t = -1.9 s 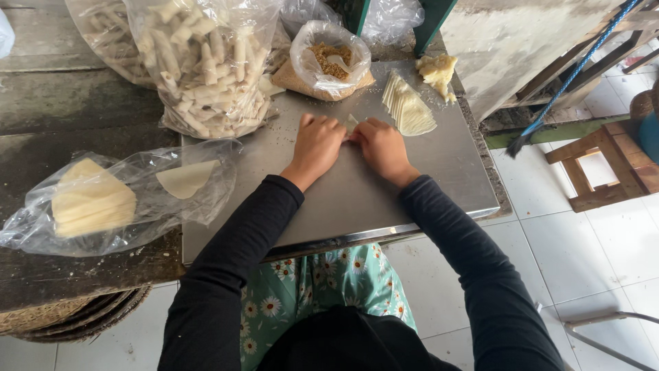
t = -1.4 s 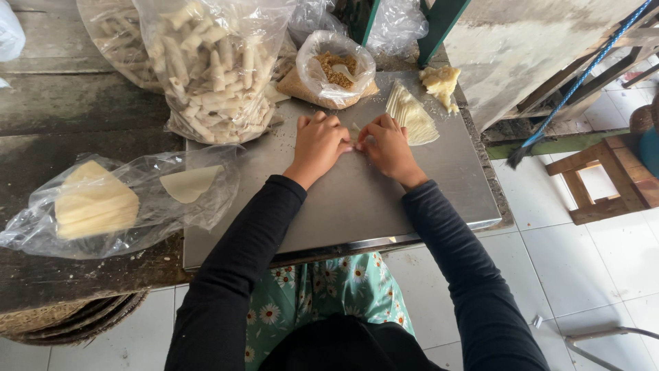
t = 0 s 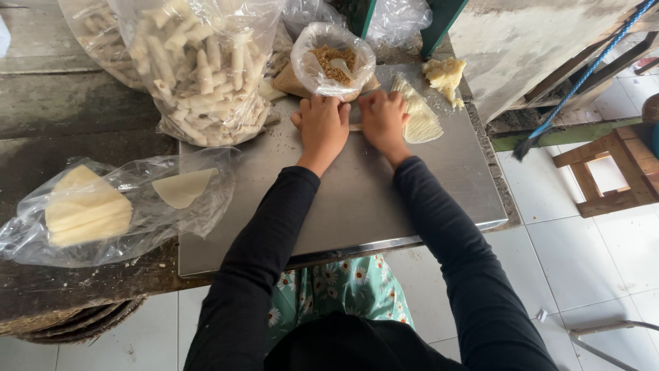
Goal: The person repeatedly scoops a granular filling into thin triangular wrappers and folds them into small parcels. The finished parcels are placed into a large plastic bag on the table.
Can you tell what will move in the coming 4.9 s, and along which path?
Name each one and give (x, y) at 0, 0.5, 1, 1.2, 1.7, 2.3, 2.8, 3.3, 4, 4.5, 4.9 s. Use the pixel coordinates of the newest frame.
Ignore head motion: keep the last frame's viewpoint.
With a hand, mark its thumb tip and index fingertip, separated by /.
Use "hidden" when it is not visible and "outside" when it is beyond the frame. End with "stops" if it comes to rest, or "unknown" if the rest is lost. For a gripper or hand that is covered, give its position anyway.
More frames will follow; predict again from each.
small pale plastic spoon: (341, 67) (341, 67) (341, 67) (341, 67) (341, 67) (348, 59) (364, 60) (376, 130) (391, 132) (338, 65) (338, 65)
thin triangular wrapper: (355, 128) (372, 102) hidden hidden hidden hidden hidden hidden hidden hidden hidden
thin triangular wrapper: hidden (419, 118) (426, 124) (443, 118) (406, 114) (366, 133) stops
left hand: (348, 110)/(338, 107) (375, 112)/(362, 108) (352, 55)/(346, 40) (428, 147)/(433, 133) (388, 125)/(383, 116) (353, 137)/(348, 126) (348, 144)/(347, 131) (345, 145)/(343, 130) (346, 139)/(344, 130) (360, 144)/(352, 135) (359, 143)/(356, 142)
right hand: (360, 99)/(370, 100) (405, 149)/(416, 134) (431, 111)/(433, 104) (451, 94)/(448, 90) (408, 92)/(403, 87) (355, 53)/(354, 52) (401, 42)/(387, 48) (405, 118)/(394, 121) (415, 145)/(407, 137) (370, 92)/(378, 78) (379, 145)/(387, 141)

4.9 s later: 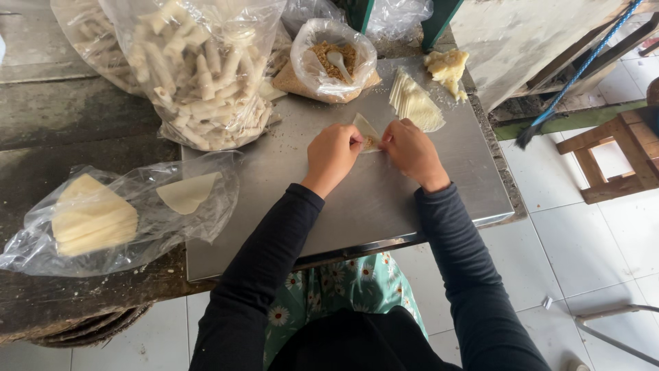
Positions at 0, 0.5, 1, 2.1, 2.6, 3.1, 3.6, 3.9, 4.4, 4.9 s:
left hand: (361, 142)/(357, 142) (364, 153)/(360, 145) (363, 152)/(360, 143) (361, 139)/(355, 138) (356, 137)/(352, 136) (356, 134)/(354, 134) (354, 130)/(350, 129) (350, 133)/(349, 128) (358, 135)/(354, 134) (353, 129)/(344, 121)
right hand: (381, 144)/(389, 139) (381, 143)/(389, 135) (386, 142)/(391, 137) (366, 138)/(366, 135) (365, 139)/(368, 135) (362, 140)/(366, 133) (361, 128)/(364, 123) (361, 127)/(362, 123) (361, 140)/(363, 131) (361, 130)/(366, 121)

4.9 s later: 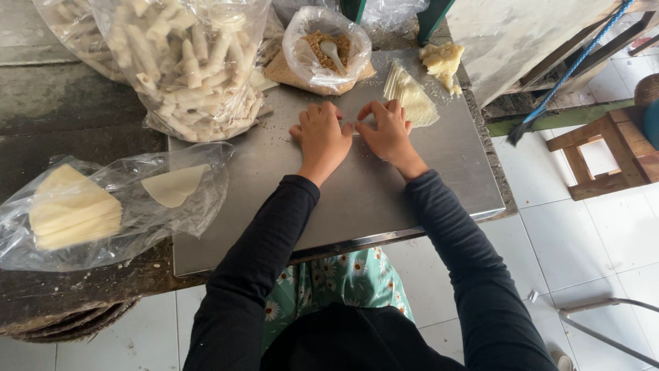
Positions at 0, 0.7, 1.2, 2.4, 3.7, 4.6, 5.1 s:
small pale plastic spoon: (333, 54) (333, 54) (333, 54) (333, 54) (337, 47) (375, 132) (383, 141)
thin triangular wrapper: (355, 129) (365, 88) hidden hidden hidden hidden hidden
thin triangular wrapper: hidden (409, 104) (417, 108) (361, 131) stops
left hand: (348, 126)/(339, 118) (369, 96)/(353, 89) outside (355, 136)/(342, 127) (342, 136)/(339, 127) stops
right hand: (355, 126)/(360, 117) (395, 139)/(404, 122) (437, 84)/(436, 80) (368, 101)/(366, 94) (361, 29)/(353, 35) (407, 124)/(397, 125) (401, 150)/(393, 143)

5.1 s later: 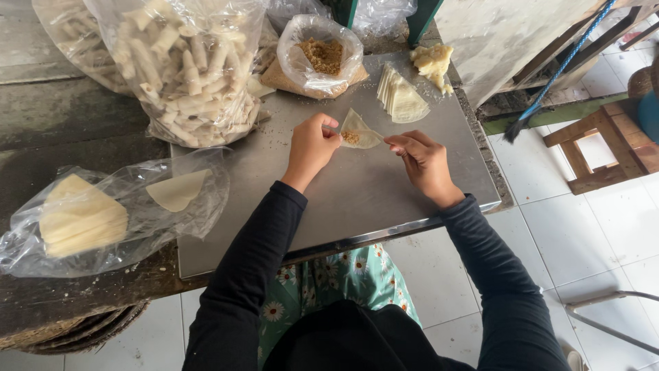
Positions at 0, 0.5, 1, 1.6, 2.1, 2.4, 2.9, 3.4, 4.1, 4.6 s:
small pale plastic spoon: (379, 138) (374, 140) (387, 131) (326, 60) stops
left hand: (339, 137)/(336, 127) (339, 137)/(335, 126) (340, 133)/(336, 126) (347, 135)/(345, 124) (350, 137)/(348, 137) (349, 138)/(348, 136) (345, 142)/(347, 136) (349, 128)/(344, 125) stops
right hand: (398, 146)/(389, 139) (390, 149)/(380, 139) (412, 145)/(405, 138) (363, 94)/(369, 79) (375, 137)/(381, 134) (363, 141)/(367, 130) (358, 147)/(355, 136) (352, 129)/(359, 126) stops

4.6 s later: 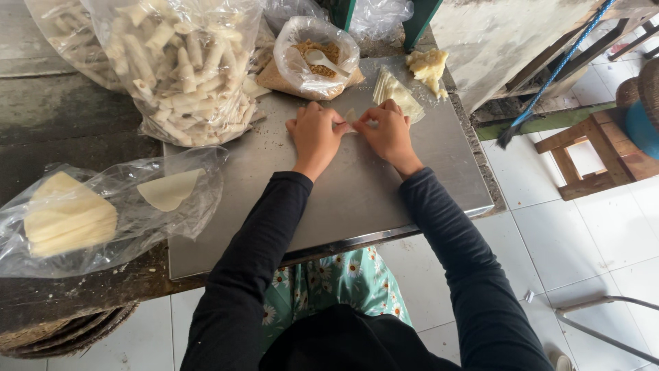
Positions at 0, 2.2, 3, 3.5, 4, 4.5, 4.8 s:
small pale plastic spoon: (323, 61) (323, 61) (328, 60) (321, 48) (329, 52) (367, 95) (361, 126)
thin triangular wrapper: hidden (415, 96) (360, 125) (356, 123) (350, 128) stops
left hand: (348, 126)/(341, 124) (277, 8)/outside (347, 133)/(330, 125) (348, 133)/(337, 127) (339, 132)/(332, 123) (334, 133)/(330, 122) (329, 136)/(326, 123)
right hand: (354, 126)/(359, 123) (434, 64)/(436, 62) (348, 92)/(355, 69) (333, 36)/(334, 38) (354, 35)/(346, 41) (401, 84)/(391, 87) (390, 121)/(382, 121)

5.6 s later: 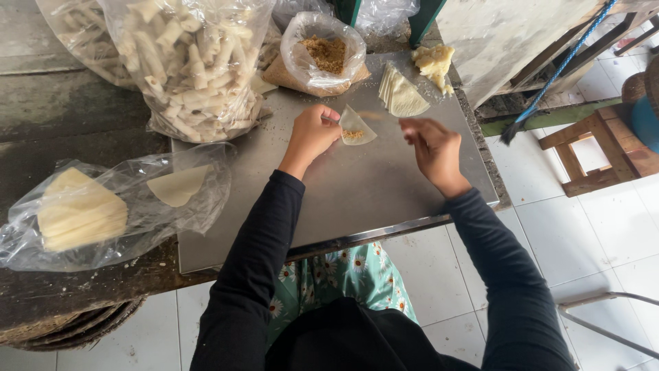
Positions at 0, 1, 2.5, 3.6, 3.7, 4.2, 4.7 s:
small pale plastic spoon: (383, 120) (331, 59) stops
left hand: (336, 128)/(334, 119) (349, 131)/(345, 132) (345, 133)/(343, 132) (347, 126)/(343, 124) (348, 126)/(344, 124) (347, 125)/(343, 124) (344, 128)/(337, 124)
right hand: (410, 126)/(401, 119) (368, 133)/(374, 128) (355, 131)/(355, 126) (355, 126)/(360, 121) (354, 128)/(358, 123) (355, 126)/(359, 123) (354, 123)/(360, 117)

